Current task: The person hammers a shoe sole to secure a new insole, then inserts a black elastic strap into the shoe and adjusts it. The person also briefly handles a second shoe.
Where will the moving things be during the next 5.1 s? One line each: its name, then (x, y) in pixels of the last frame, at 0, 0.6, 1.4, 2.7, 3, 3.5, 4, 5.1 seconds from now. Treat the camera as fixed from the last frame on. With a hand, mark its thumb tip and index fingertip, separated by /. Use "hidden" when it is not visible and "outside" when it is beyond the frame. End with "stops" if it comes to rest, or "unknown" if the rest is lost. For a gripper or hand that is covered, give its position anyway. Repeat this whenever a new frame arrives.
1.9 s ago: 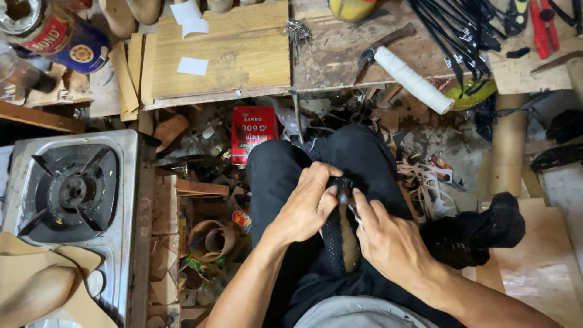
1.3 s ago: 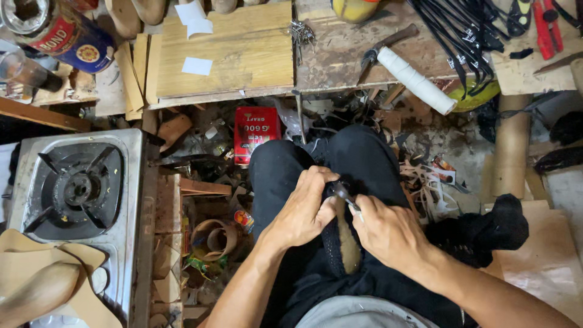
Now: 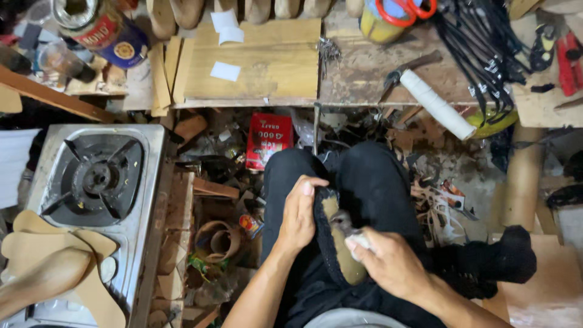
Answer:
black mesh shoe on a wooden last: (337, 237) (309, 209) (319, 202) (333, 200) (344, 197) (344, 184) stops
pincers with white-wrapped handles: (353, 237) (344, 229) (339, 243) (388, 291) (392, 286) stops
hammer with white-wrapped handle: (426, 95) (426, 95) (426, 95) (426, 95) (426, 95) (423, 94) (365, 212) (353, 238)
left hand: (307, 186)/(323, 185) (310, 223)/(306, 199) (304, 227)/(305, 203) (276, 202)/(288, 190) (315, 227)/(304, 177) (317, 213)/(311, 180) (318, 215)/(304, 178) (319, 217)/(298, 177)
right hand: (354, 242)/(361, 244) (355, 241)/(344, 239) (349, 252)/(332, 250) (385, 296)/(376, 270) (379, 249)/(370, 224) (419, 105)/(433, 84) (375, 224)/(373, 215) (350, 243)/(348, 220)

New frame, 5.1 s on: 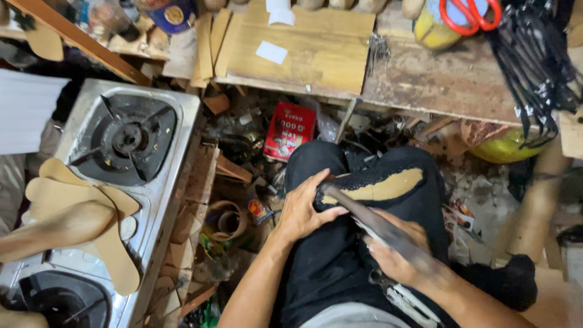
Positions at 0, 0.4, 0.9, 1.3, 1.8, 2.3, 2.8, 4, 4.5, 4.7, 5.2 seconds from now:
black mesh shoe on a wooden last: (373, 188) (373, 186) (365, 187) (367, 186) (366, 185) (368, 184) (371, 189) (379, 197) (395, 224) (407, 234) (438, 230)
hammer with white-wrapped handle: (383, 237) (367, 232) (406, 209) (430, 203) (457, 210) (402, 208) (475, 103) (487, 101) stops
left hand: (341, 213)/(327, 170) (340, 211)/(327, 169) (340, 210)/(325, 172) (338, 208)/(323, 174) (337, 209)/(322, 176) (337, 207)/(323, 173) (338, 208)/(329, 175) (333, 201)/(337, 190) (359, 241)/(371, 203) (380, 269)/(395, 219) (432, 300)/(421, 220)
right hand: (376, 242)/(376, 220) (362, 240)/(364, 219) (403, 227)/(403, 220) (425, 219)/(429, 208) (436, 217)/(433, 210) (399, 224)/(401, 214) (465, 123)/(480, 97) (396, 227)/(399, 216) (503, 170)/(501, 160) (537, 119)/(536, 111) (576, 67)/(581, 62)

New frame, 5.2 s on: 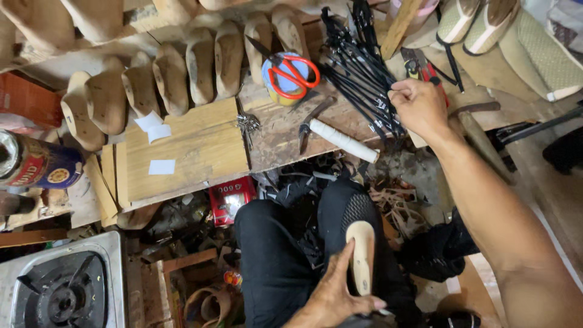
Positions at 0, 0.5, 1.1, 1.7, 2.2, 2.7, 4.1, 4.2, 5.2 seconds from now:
black mesh shoe on a wooden last: (362, 244) (365, 247) (373, 232) (373, 232) (373, 232) (373, 232) (373, 232) (373, 232) (366, 249)
thin black strap with buckle: hidden hidden (387, 72) (379, 153) (364, 228) (382, 217) (368, 255) stops
left hand: (378, 310)/(348, 240) (358, 280)/(343, 242) (387, 99)/(383, 59) (396, 80)/(395, 68) (352, 245)/(362, 247) (330, 261)/(336, 211) (347, 259)/(347, 267) (347, 260)/(347, 267) (346, 266)/(346, 269)
right hand: (383, 88)/(386, 81) (387, 62)/(386, 62) (391, 72)/(385, 61) (439, 189)/(429, 175) (398, 235)/(369, 219) (402, 211)/(384, 202) (395, 260)/(391, 260) (393, 261)/(390, 261) (387, 269)/(383, 267)

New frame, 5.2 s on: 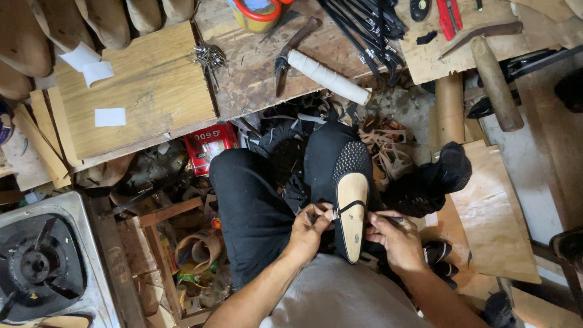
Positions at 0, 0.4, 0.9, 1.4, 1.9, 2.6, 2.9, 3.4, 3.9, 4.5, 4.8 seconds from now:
black mesh shoe on a wooden last: (352, 200) (346, 204) (324, 217) (301, 230) (304, 227) (304, 228) (310, 229) (325, 213) (333, 187) (359, 190) (365, 181)
thin black strap with buckle: (352, 204) (344, 207) (315, 229) (300, 251) (299, 251) (298, 252) (300, 253) (314, 228) (328, 212) (372, 202) (368, 206)
left hand: (331, 211)/(331, 215) (324, 210)/(320, 214) (312, 220)/(318, 211) (307, 222)/(319, 222) (304, 219)/(319, 224) (300, 218)/(319, 226) (308, 226)/(321, 226) (305, 214)/(308, 214) (300, 197)/(300, 200) (342, 204)/(329, 199) (340, 204)/(348, 187)
right hand: (372, 213)/(369, 211) (362, 216)/(361, 213) (351, 237)/(351, 233) (339, 242)/(338, 239) (340, 246)/(340, 238) (339, 251)/(338, 245) (335, 253)/(335, 250) (348, 236)/(346, 229) (350, 223)/(346, 207) (357, 230)/(356, 199) (346, 224)/(348, 217)

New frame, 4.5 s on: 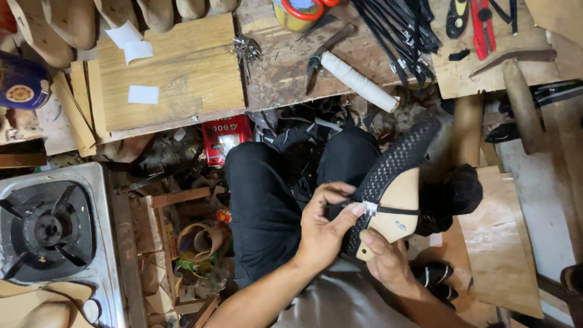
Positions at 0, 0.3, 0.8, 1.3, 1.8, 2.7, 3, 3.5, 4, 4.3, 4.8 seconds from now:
black mesh shoe on a wooden last: (392, 190) (394, 182) (346, 171) (315, 181) stops
thin black strap with buckle: (387, 210) (382, 213) (320, 194) hidden hidden (300, 191) (300, 192) (298, 193) (294, 197) (298, 190) (292, 194)
left hand: (359, 207)/(346, 201) (356, 207)/(364, 193) (317, 205)/(308, 167) (297, 207)/(289, 171) (302, 209)/(290, 172) (286, 220)/(295, 182) (290, 222)/(296, 184) (292, 221)/(296, 184) (296, 218)/(296, 183) (299, 212)/(295, 181) (302, 208)/(291, 178)
right hand: (368, 236)/(370, 205) (358, 229)/(359, 222) (350, 225)/(350, 207) (301, 206)/(300, 193) (301, 191)/(296, 186) (312, 208)/(302, 201) (310, 209)/(299, 202) (301, 203)/(296, 198) (301, 201)/(303, 196) (301, 198)/(307, 181) (298, 187)/(295, 182)

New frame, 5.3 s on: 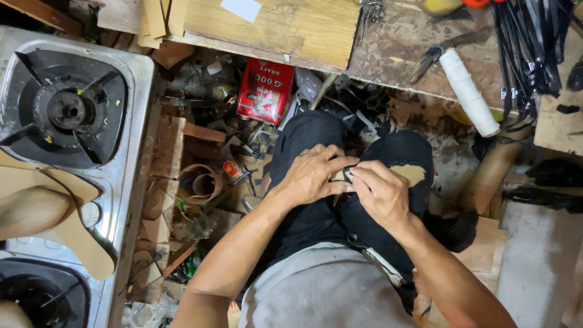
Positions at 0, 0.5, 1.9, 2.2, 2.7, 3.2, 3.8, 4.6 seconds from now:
black mesh shoe on a wooden last: (375, 174) (376, 175) (376, 163) (376, 166) (377, 163) (372, 162) (374, 151) (382, 176)
hammer with white-wrapped handle: (461, 82) (461, 82) (384, 193) (429, 248) (378, 187) (434, 251) (405, 199) (456, 88)
thin black strap with buckle: (347, 174) (346, 173) (343, 156) (343, 161) (343, 159) (343, 158) (345, 141) (387, 181)
left hand: (348, 191)/(355, 160) (346, 193)/(353, 161) (341, 176)/(352, 145) (342, 178)/(353, 147) (341, 178)/(353, 144) (338, 177)/(339, 134) (343, 160)/(337, 122) (360, 174)/(370, 167)
right hand: (353, 175)/(353, 170) (350, 179)/(348, 173) (383, 200)/(388, 189) (380, 218)/(382, 206) (372, 206)/(383, 190) (402, 232)/(400, 222) (392, 210)/(401, 193) (450, 111)/(460, 81)

